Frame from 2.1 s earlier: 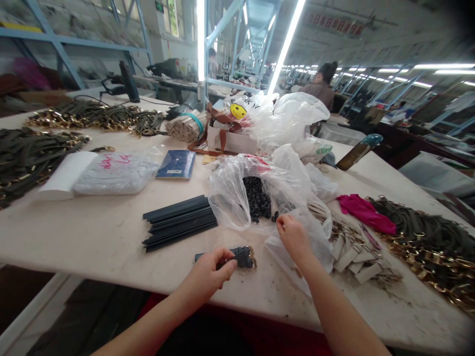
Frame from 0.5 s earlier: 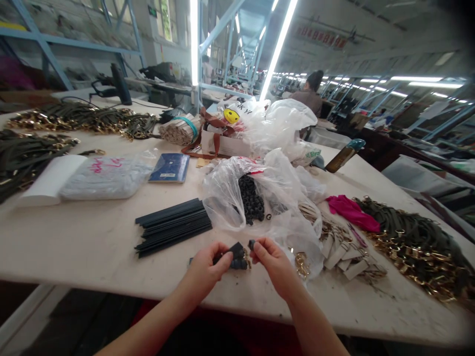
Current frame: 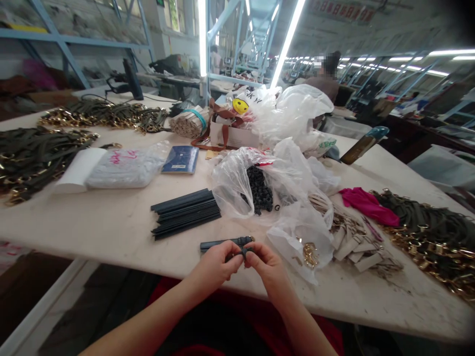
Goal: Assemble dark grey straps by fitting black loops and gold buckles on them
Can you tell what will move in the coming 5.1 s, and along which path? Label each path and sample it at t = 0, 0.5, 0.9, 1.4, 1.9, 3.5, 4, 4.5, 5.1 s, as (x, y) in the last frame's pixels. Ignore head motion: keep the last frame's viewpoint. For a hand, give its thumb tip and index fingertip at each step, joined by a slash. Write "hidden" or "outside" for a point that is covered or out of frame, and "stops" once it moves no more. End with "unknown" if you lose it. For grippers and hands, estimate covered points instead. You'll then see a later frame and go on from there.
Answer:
dark grey strap with gold buckle: (233, 257) (237, 258) (227, 264) (238, 269) (240, 280) hidden hidden hidden hidden
bunch of dark grey buckled straps: (226, 242) (226, 242) (226, 242) (226, 242) (226, 242) outside outside hidden hidden
small black loop: (244, 252) (242, 259) (241, 265) hidden hidden hidden hidden hidden hidden
left hand: (241, 259)/(241, 262) (236, 260)/(238, 248) (237, 266)/(230, 263) (242, 277)/(245, 270) (248, 288)/(249, 286) outside outside (104, 228)/(111, 223) (174, 186)/(174, 186)
right hand: (247, 254)/(246, 250) (249, 253)/(244, 256) (243, 263)/(247, 270) (245, 266)/(244, 266) (243, 280)/(240, 283) unknown

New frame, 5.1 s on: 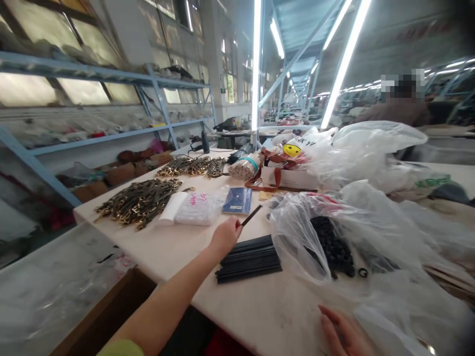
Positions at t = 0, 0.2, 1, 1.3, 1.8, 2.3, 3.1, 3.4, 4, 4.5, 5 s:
dark grey strap: (243, 222) (272, 264) (299, 347) (291, 336) outside (312, 315) (314, 336) (325, 331) (325, 338) (335, 338) (307, 319)
small black loop: hidden hidden hidden hidden (348, 258) (347, 306) (328, 333) (327, 330) hidden hidden hidden
gold buckle: hidden hidden hidden hidden hidden hidden hidden hidden (444, 353) (389, 343) (330, 328)
left hand: (241, 228)/(240, 228) (270, 259)/(264, 254) (318, 322)/(322, 316) (302, 298)/(314, 313) (317, 334)/(317, 326) (315, 313)/(313, 323) (320, 340)/(315, 355) (330, 343)/(329, 348) (334, 346)/(336, 354) (351, 345)/outside (332, 331)/(322, 335)
right hand: (323, 321)/(319, 310) (324, 328)/(318, 309) (357, 265)/(348, 260) (334, 265)/(329, 261) (349, 264)/(342, 252) (350, 306)/(343, 295) (333, 327)/(324, 313) (333, 326)/(336, 335) outside (394, 336)/(396, 355) (331, 334)/(327, 331)

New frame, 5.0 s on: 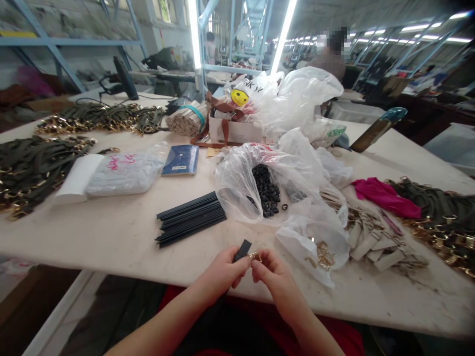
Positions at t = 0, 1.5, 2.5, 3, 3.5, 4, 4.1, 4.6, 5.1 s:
dark grey strap: (238, 256) (248, 276) (240, 280) (243, 259) (239, 250) (247, 229) (246, 229) (228, 226) (234, 241)
gold buckle: (255, 257) (249, 279) (243, 278) hidden hidden hidden hidden hidden hidden
small black loop: hidden hidden hidden hidden (274, 209) (262, 221) (258, 223) (263, 236) (255, 242)
small black loop: hidden hidden hidden hidden hidden hidden hidden (236, 215) (233, 226)
left hand: (255, 258)/(249, 263) (257, 282)/(250, 287) (250, 289)/(240, 293) (250, 265)/(252, 262) (245, 252)/(241, 263) (250, 230)/(252, 239) (249, 231)/(251, 238) (234, 226)/(235, 232) (235, 246)/(235, 254)
right hand: (254, 262)/(253, 259) (261, 266)/(258, 275) (248, 274)/(254, 276) (271, 235)/(262, 243) (276, 213)/(273, 211) (261, 225)/(262, 222) (260, 226)/(262, 224) (266, 238)/(265, 234) (259, 244)/(259, 240)

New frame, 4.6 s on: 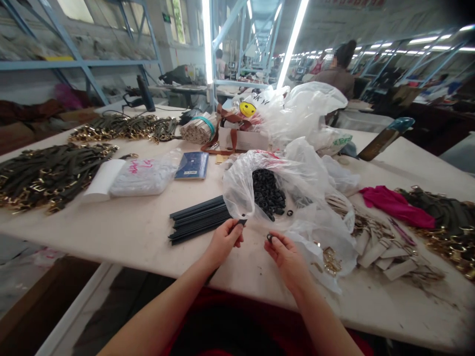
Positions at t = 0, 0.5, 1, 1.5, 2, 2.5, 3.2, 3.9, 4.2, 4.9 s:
dark grey strap: (237, 225) (240, 235) (249, 254) (255, 263) (254, 257) (242, 275) (258, 278) (263, 292) (262, 300) (252, 260)
gold buckle: hidden hidden hidden hidden (250, 261) (257, 276) (273, 275) hidden hidden hidden
small black loop: (269, 237) (262, 241) (258, 252) (259, 257) (255, 261) (258, 280) hidden hidden hidden hidden
small black loop: (244, 217) (240, 226) (236, 237) stops
left hand: (243, 226)/(243, 232) (242, 244)/(242, 252) (252, 259)/(251, 270) (256, 263)/(256, 276) (248, 264)/(251, 252) (254, 277)/(248, 272) (256, 285)/(254, 278) (259, 301)/(258, 292) (257, 304)/(252, 317) (256, 269)/(248, 275)
right hand: (272, 239)/(271, 235) (265, 243)/(265, 241) (261, 255)/(261, 248) (261, 260)/(256, 255) (270, 257)/(255, 257) (260, 276)/(256, 284) (262, 275)/(261, 275) (264, 290)/(262, 293) (262, 290)/(257, 287) (259, 261)/(255, 255)

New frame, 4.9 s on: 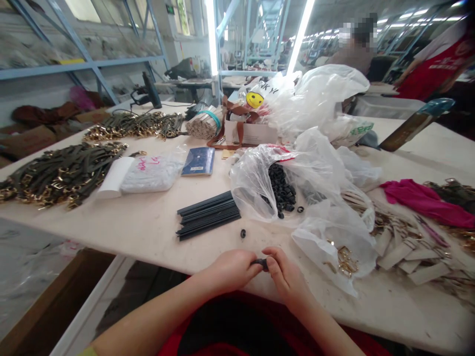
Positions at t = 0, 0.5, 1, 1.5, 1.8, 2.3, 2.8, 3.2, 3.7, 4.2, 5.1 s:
dark grey strap: (258, 262) (243, 247) stops
dark grey strap: hidden hidden hidden (244, 256) (244, 248) (248, 289) (246, 285) (245, 290) (260, 263) (272, 263) hidden
small black loop: hidden hidden hidden hidden hidden hidden (287, 214) (278, 228) (273, 251) (281, 260) hidden
left hand: (263, 267)/(255, 273) (242, 237)/(238, 238) (214, 231)/(221, 230) (229, 242)/(226, 230) (230, 236)/(225, 228) (269, 266)/(275, 259) (265, 262)/(271, 252) (260, 268)/(269, 252) (260, 267)/(266, 276) (271, 266)/(269, 256) unknown
right hand: (267, 259)/(262, 253) (269, 246)/(267, 246) (278, 248)/(274, 246) (273, 275)/(261, 284) (280, 269)/(268, 277) (281, 241)/(276, 239) (283, 215)/(282, 218) (278, 228)/(279, 223) (277, 252)/(274, 247) (268, 276)/(266, 254) (323, 241)/(318, 237)

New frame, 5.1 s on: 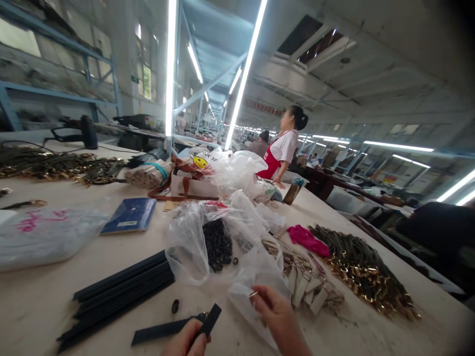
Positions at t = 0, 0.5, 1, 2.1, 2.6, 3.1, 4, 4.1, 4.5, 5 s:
small black loop: (175, 307) (175, 307) (175, 307) (175, 307) (175, 307) (175, 307) (174, 312) (175, 304) (183, 316) (187, 347)
dark grey strap: hidden hidden (188, 354) outside outside outside (155, 337) (151, 336) (160, 330) outside
gold buckle: (253, 295) (233, 309) (204, 329) outside outside outside hidden hidden hidden hidden

